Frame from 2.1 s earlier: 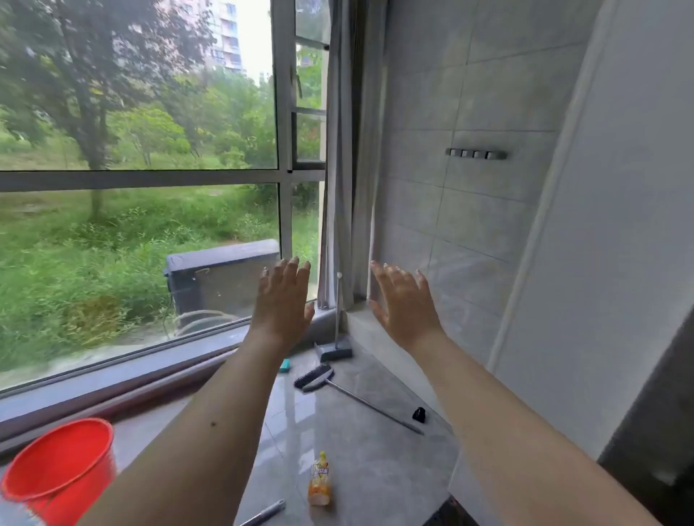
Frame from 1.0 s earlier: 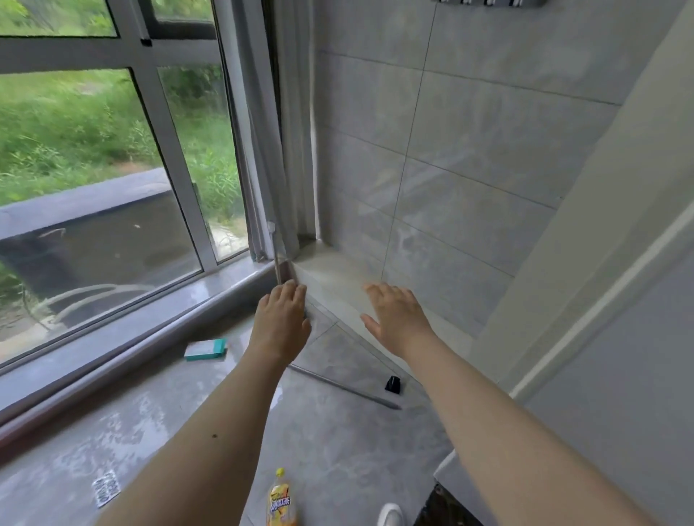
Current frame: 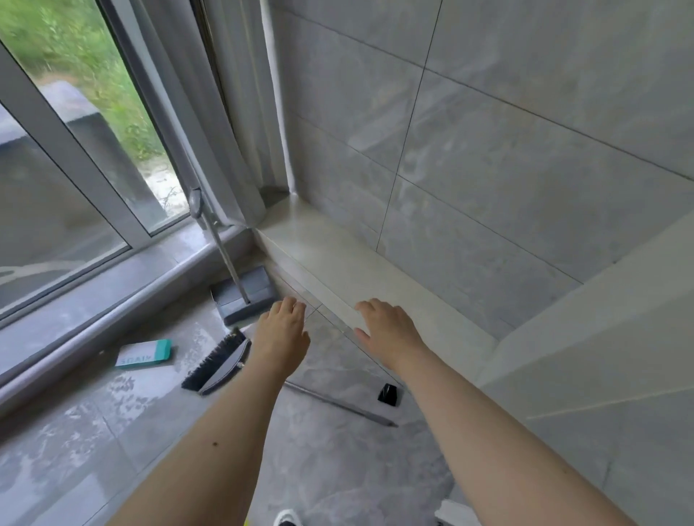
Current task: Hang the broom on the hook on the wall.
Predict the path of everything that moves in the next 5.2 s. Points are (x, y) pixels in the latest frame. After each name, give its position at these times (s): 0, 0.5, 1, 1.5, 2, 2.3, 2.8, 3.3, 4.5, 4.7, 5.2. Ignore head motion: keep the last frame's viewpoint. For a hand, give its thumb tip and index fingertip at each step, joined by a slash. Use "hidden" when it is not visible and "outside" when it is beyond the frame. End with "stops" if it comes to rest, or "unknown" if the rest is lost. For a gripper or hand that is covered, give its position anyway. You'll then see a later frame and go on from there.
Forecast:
gray broom with metal handle: (295, 387) (295, 387) (295, 387) (289, 384) (290, 383) (297, 374) (316, 343) (317, 286) outside outside outside
left hand: (307, 327)/(303, 303) (319, 356)/(319, 344) (321, 384)/(323, 376) (316, 395)/(320, 389) (315, 391)/(322, 388) (323, 377)/(330, 369) (336, 334)/(342, 326) (351, 259)/(360, 248) outside outside outside
right hand: (355, 323)/(357, 303) (350, 353)/(351, 345) (347, 389)/(347, 386) (350, 403)/(350, 398) (350, 404)/(351, 400) (362, 374)/(363, 371) (379, 317)/(375, 317) (407, 211)/(415, 221) outside outside outside

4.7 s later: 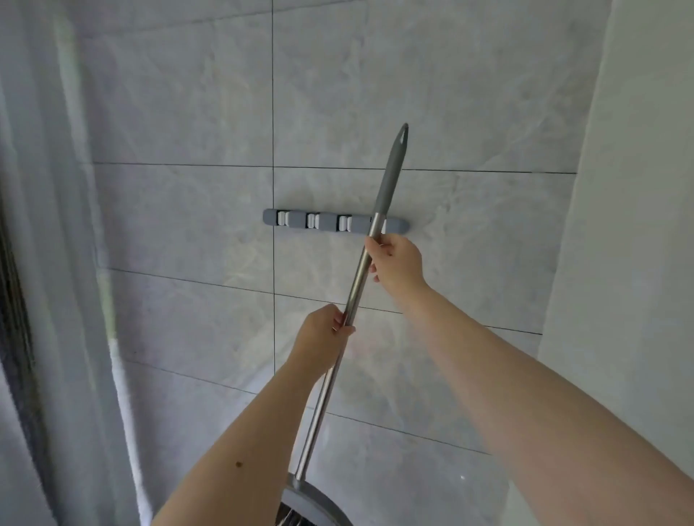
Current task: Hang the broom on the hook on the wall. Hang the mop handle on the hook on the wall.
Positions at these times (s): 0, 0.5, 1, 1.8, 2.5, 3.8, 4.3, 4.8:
gray broom with metal handle: (345, 331) (370, 287) (370, 277) (371, 280) (366, 289) hidden hidden hidden
left hand: (350, 327)/(343, 327) (375, 273)/(369, 276) (378, 264)/(370, 265) (380, 264)/(371, 266) (290, 299)/(288, 301) unknown
right hand: (368, 238)/(367, 246) (386, 197)/(385, 203) (382, 190)/(385, 194) (383, 195)/(389, 202) (316, 251)/(310, 244) unknown

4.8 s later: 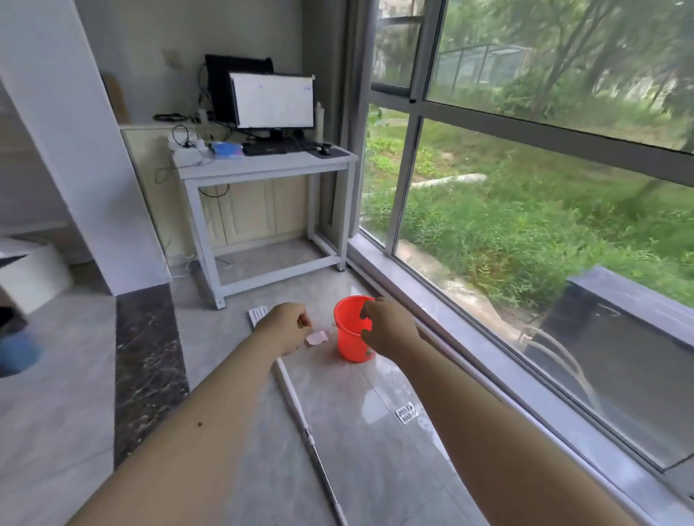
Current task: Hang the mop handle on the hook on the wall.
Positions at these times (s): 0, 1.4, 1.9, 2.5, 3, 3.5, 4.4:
white flat mop: (295, 403) (295, 403) (295, 403) (295, 403) (291, 394) (292, 397) (317, 347)
left hand: (306, 328)/(307, 331) (294, 282)/(294, 285) (302, 340)/(302, 343) (302, 408)/(305, 408) (296, 422)/(308, 417) (299, 418)/(307, 418) (336, 357)/(344, 357)
right hand: (368, 327)/(362, 314) (312, 293)/(314, 291) (316, 352)/(321, 350) (307, 430)/(314, 427) (307, 447)/(315, 441) (312, 449)/(318, 444) (378, 360)/(369, 365)

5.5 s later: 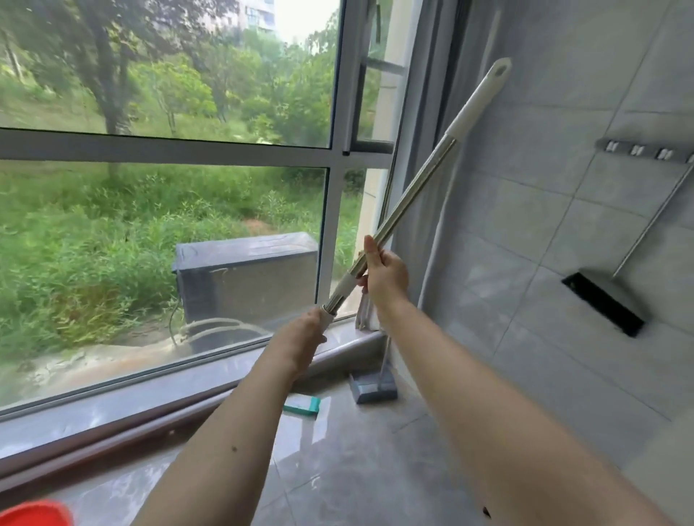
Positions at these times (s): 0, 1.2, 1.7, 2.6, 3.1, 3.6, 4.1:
white flat mop: (329, 311) (474, 224) (516, 219) (581, 223) (577, 222) (570, 225) (573, 231)
left hand: (323, 336)/(319, 320) (487, 207)/(482, 207) (527, 191)/(527, 191) (591, 192)/(587, 194) stops
right hand: (367, 236)/(361, 261) (502, 135)/(501, 149) (545, 137)/(545, 147) (622, 130)/(622, 137) (626, 127)/(628, 135) (616, 127)/(623, 131) (620, 126)/(627, 132)

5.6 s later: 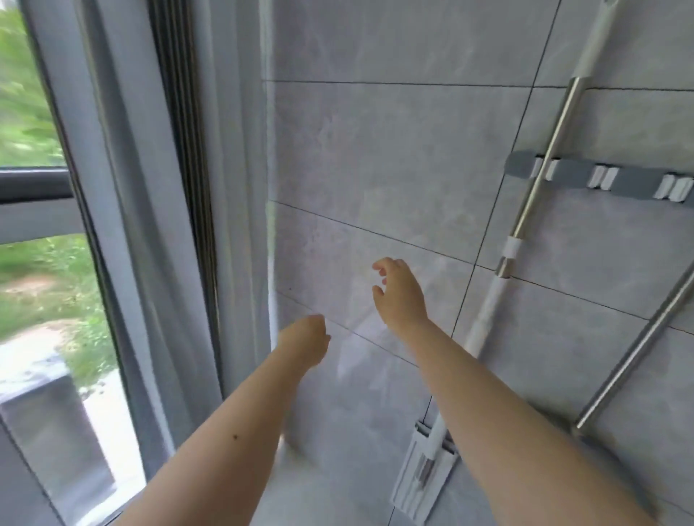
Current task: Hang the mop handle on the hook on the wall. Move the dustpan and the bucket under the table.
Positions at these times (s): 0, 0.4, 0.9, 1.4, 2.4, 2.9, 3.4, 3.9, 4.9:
left hand: (324, 331)/(318, 329) (157, 440)/(157, 443) (102, 525)/outside outside outside outside unknown
right hand: (380, 288)/(375, 268) (250, 389)/(244, 370) (175, 499)/(170, 490) outside outside outside unknown

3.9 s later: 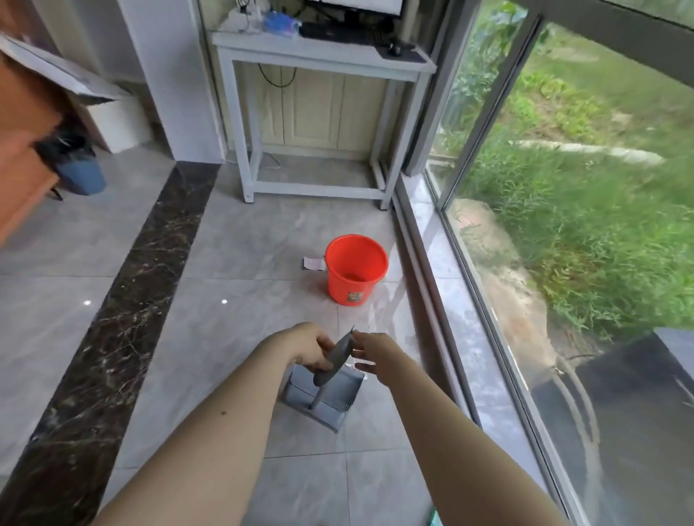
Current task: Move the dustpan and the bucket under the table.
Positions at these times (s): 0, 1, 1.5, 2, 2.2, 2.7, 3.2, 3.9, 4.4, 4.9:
gray long-handled dustpan: (322, 393) (326, 322) (369, 306) (371, 314) (360, 304) (380, 308) (402, 319) (403, 336) (405, 342) (406, 343)
left hand: (326, 369)/(335, 359) (320, 268)/(336, 267) (364, 232)/(376, 237) (373, 221)/(385, 231) (366, 219)/(378, 229) (374, 212)/(382, 219) (370, 228)/(374, 229) (345, 236)/(344, 239) (342, 238)/(336, 247) (334, 250)/(331, 253)
right hand: (353, 335)/(351, 340) (344, 261)/(345, 265) (387, 242)/(386, 235) (389, 243)/(389, 238) (379, 238)/(379, 246) (383, 230)/(386, 230) (381, 237)/(385, 236) (353, 249)/(354, 249) (355, 256)/(357, 256) (355, 256)/(357, 256)

